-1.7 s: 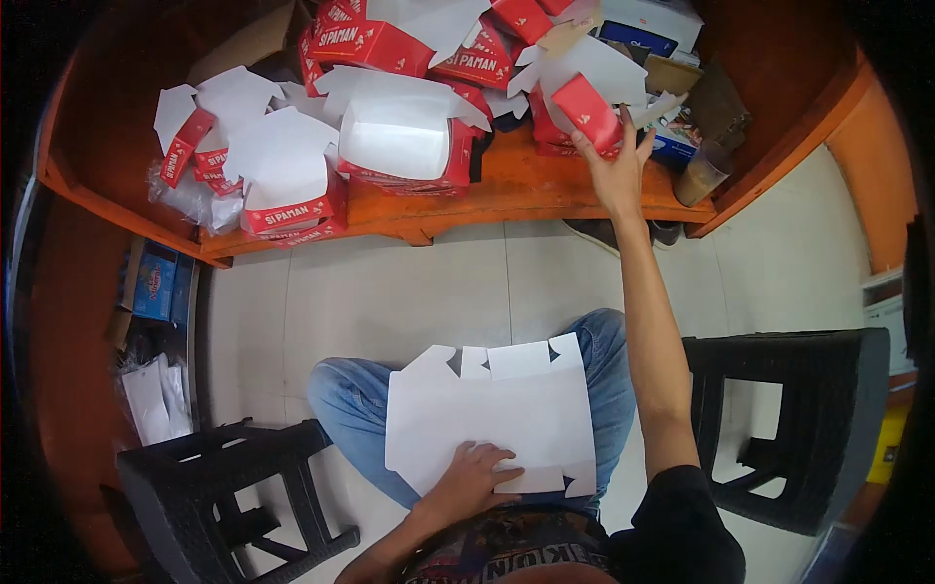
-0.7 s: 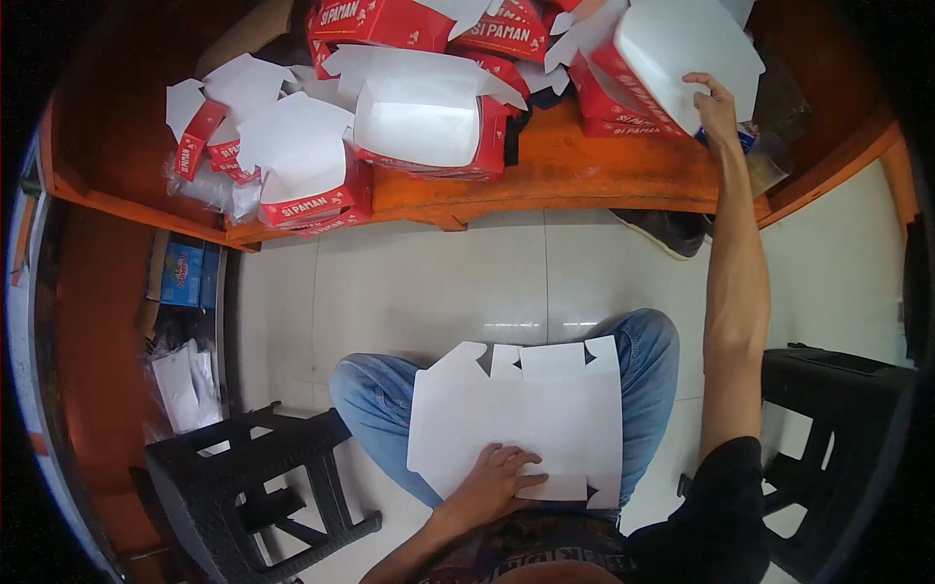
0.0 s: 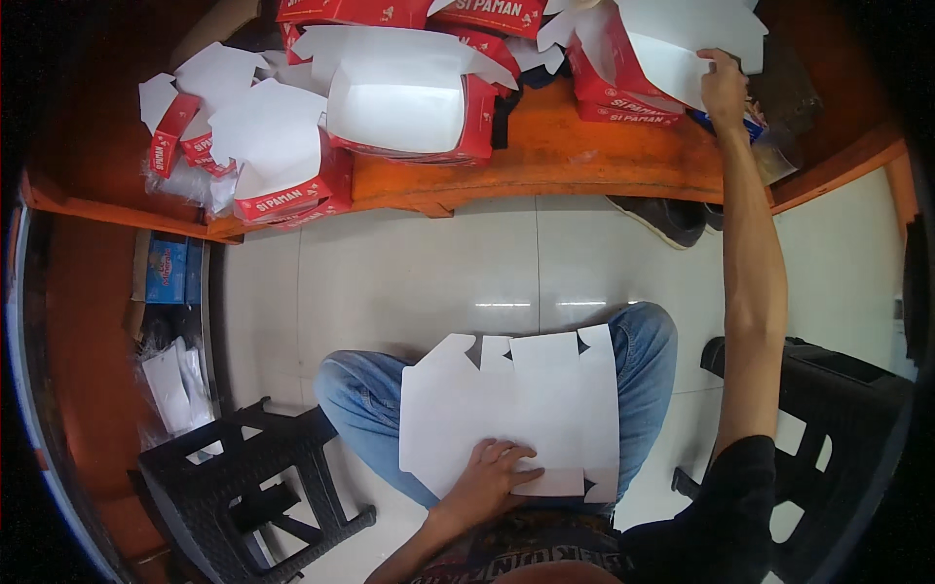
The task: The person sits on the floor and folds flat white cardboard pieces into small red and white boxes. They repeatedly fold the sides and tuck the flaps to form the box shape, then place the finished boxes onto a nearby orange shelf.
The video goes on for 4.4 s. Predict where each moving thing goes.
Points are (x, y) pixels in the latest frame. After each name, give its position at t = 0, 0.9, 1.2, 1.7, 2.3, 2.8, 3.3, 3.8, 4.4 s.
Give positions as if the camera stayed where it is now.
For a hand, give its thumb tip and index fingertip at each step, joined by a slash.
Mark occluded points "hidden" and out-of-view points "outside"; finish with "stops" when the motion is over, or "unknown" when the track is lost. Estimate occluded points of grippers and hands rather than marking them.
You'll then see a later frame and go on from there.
red and white cardboard box: (669, 55) (629, 80) (626, 71) (628, 87) stops
red and white cardboard box: (511, 412) (511, 412) (511, 412) (512, 419) (500, 448) (499, 454) (485, 493) (390, 396) (472, 396)
left hand: (523, 495)/(539, 469) (527, 495)/(542, 469) (534, 496)/(542, 468) (542, 485)/(544, 480) (532, 522)/(536, 510) (529, 526)/(537, 508) (497, 578)/(490, 562) (422, 501)/(368, 477) (442, 448)/(440, 432)
right hand: (713, 70)/(701, 52) (615, 139)/(608, 121) (610, 128)/(607, 94) (595, 460)/(599, 423) (567, 522)/(562, 511) (559, 522)/(551, 513) (577, 531)/(577, 523) (506, 522)/(506, 511) (477, 458)/(471, 444)

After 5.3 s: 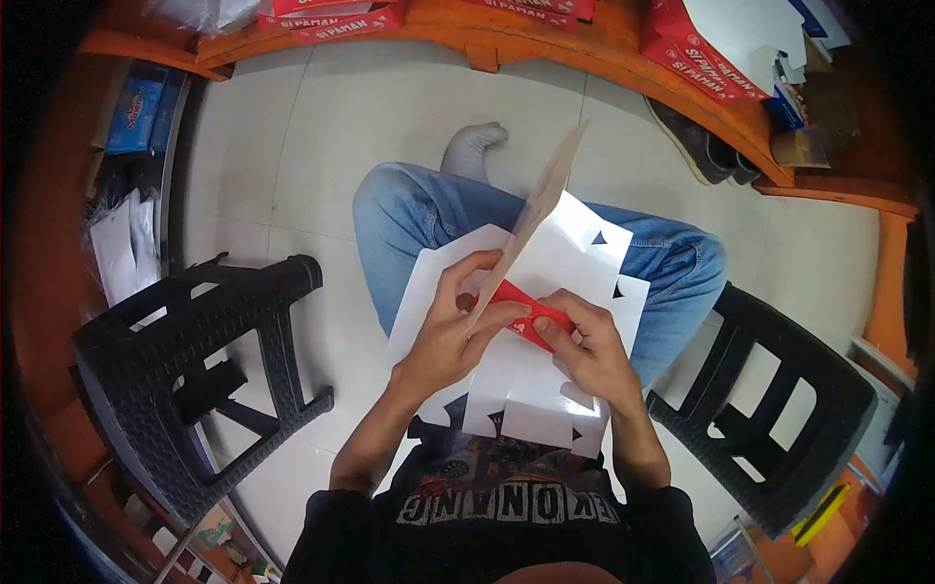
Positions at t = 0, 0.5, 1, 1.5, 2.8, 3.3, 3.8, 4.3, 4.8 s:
red and white cardboard box: (541, 255) (536, 265) (569, 284) (579, 289) (587, 291) (573, 276) (624, 291) (635, 293) (675, 299)
left hand: (507, 320)/(524, 309) (509, 317)/(517, 304) (520, 337)/(535, 325) (533, 335)/(562, 331) (531, 334)/(557, 321) (541, 304)/(531, 288) (584, 339)/(585, 322) (592, 349)/(595, 338) (601, 387)/(600, 278)
right hand: (540, 322)/(533, 313) (550, 335)/(542, 330) (549, 356)/(543, 346) (554, 356)/(550, 340) (559, 354)/(554, 306) (645, 390)/(657, 364) (646, 344)/(658, 335) (627, 357)/(638, 345) (658, 379)/(671, 347)

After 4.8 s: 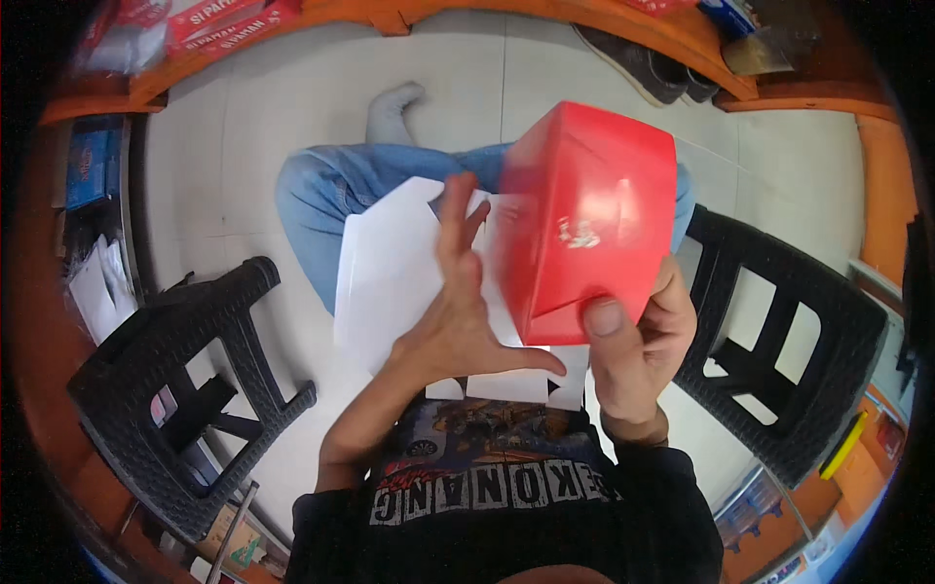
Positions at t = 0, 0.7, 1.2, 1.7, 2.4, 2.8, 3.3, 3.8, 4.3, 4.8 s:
red and white cardboard box: (589, 219) (507, 172) (521, 188) (489, 164) (449, 176) (488, 158) outside (528, 79) (474, 81) outside
left hand: (553, 340)/(516, 215) (451, 271)/(428, 203) (475, 251)/(475, 239) (451, 237)/(437, 230) (450, 254)/(446, 245) (480, 246)/(462, 182) (490, 364)/(500, 302) (511, 347)/(519, 294) (502, 353)/(510, 311) (482, 360)/(490, 313)
right hand: (583, 324)/(598, 280) (525, 257)/(509, 239) (521, 254)/(508, 241) (609, 305)/(619, 275) (468, 230)/(454, 204) (487, 250)/(495, 202) outside (553, 113)/(572, 42) (490, 57)/(470, 22) outside

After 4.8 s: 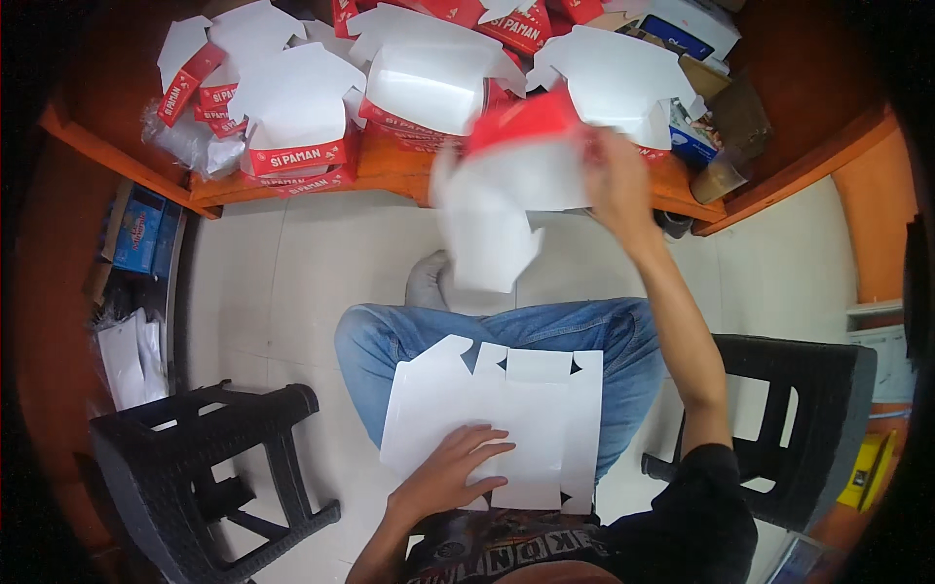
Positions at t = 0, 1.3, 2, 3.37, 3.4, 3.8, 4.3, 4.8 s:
red and white cardboard box: (511, 175) (649, 117) hidden hidden hidden hidden hidden hidden
red and white cardboard box: (494, 423) (494, 414) (497, 419) (508, 367) (506, 367) (498, 367) (499, 374) (507, 374)
left hand: (505, 482)/(511, 445) (515, 487)/(516, 468) (543, 530)/(558, 501) (478, 417)/(472, 406) (478, 406)/(469, 393) (475, 409)/(468, 399) (492, 416)/(495, 406) (492, 395)/(488, 390)
right hand: (590, 158)/(586, 131) (543, 484)/(539, 478) (565, 455)/(563, 452) (533, 418)/(531, 415) (524, 415)/(524, 414) (518, 407)/(519, 399) (518, 420)/(512, 410) (560, 411)/(562, 400)

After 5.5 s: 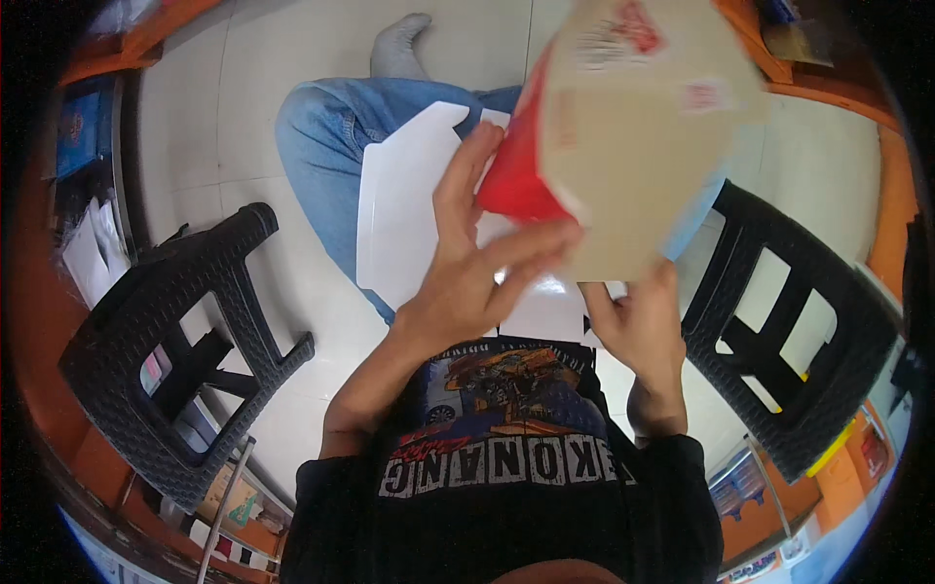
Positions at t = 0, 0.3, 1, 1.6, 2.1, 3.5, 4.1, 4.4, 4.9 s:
red and white cardboard box: (614, 139) (648, 229) (567, 158) (557, 136) (536, 112) (512, 93) hidden hidden hidden
red and white cardboard box: (416, 219) (416, 219) (416, 219) (416, 219) (416, 219) (416, 219) (416, 219) (416, 219) (488, 210)
left hand: (556, 257)/(571, 214) (579, 272)/(536, 159) (484, 241)/(502, 199) (486, 212)/(486, 201) (465, 197)/(452, 189) (518, 176)/(515, 150) (543, 303)/(567, 259) (523, 320)/(536, 299) (540, 309)/(538, 292)
right hand: (572, 269)/(578, 234) (692, 295)/(675, 192) (545, 220)/(525, 194) (560, 220)/(564, 129) (557, 156)/(558, 112) (511, 246)/(563, 111) unknown

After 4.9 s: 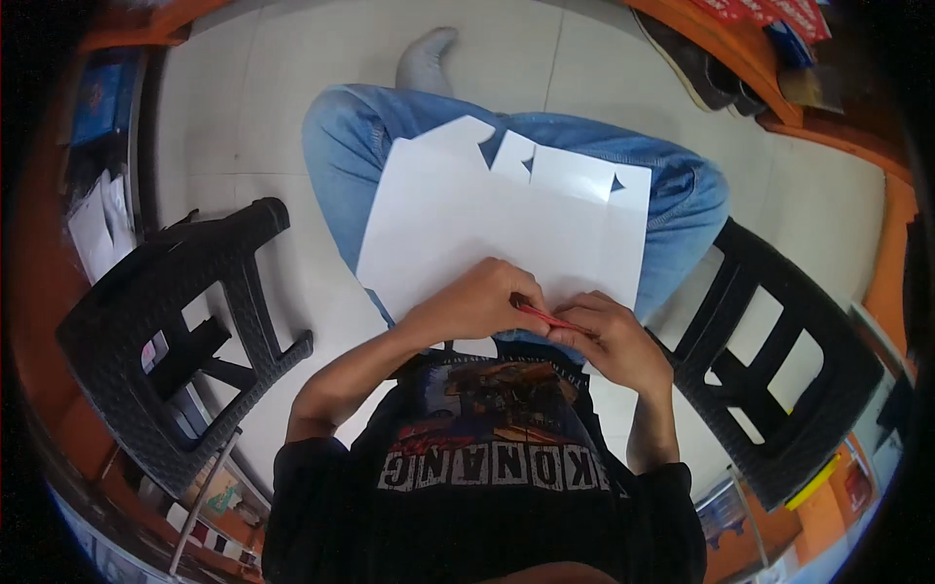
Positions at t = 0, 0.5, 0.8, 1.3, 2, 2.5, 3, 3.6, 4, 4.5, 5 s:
red and white cardboard box: (504, 234) (508, 242) (499, 243) (529, 196) (504, 130) (591, 169) (590, 181) (571, 177) (576, 142) (678, 141) (652, 160)
left hand: (542, 331)/(542, 314) (562, 400)/(580, 372) (559, 390)/(563, 354) (491, 275)/(477, 217) (504, 275)/(506, 233) (518, 232)/(526, 218) (523, 246)/(535, 225) (516, 200)/(517, 192) (530, 215)/(533, 210) (580, 260)/(607, 226) (522, 203)/(502, 149)
right hand: (553, 347)/(552, 322) (570, 301)/(567, 306) (623, 321)/(622, 312) (626, 335)/(611, 313) (606, 293)/(593, 280) (568, 246)/(565, 230) (552, 263)/(549, 240) (616, 237)/(631, 220) (582, 218)/(576, 201) (589, 246)/(596, 224) (516, 300)/(551, 158)

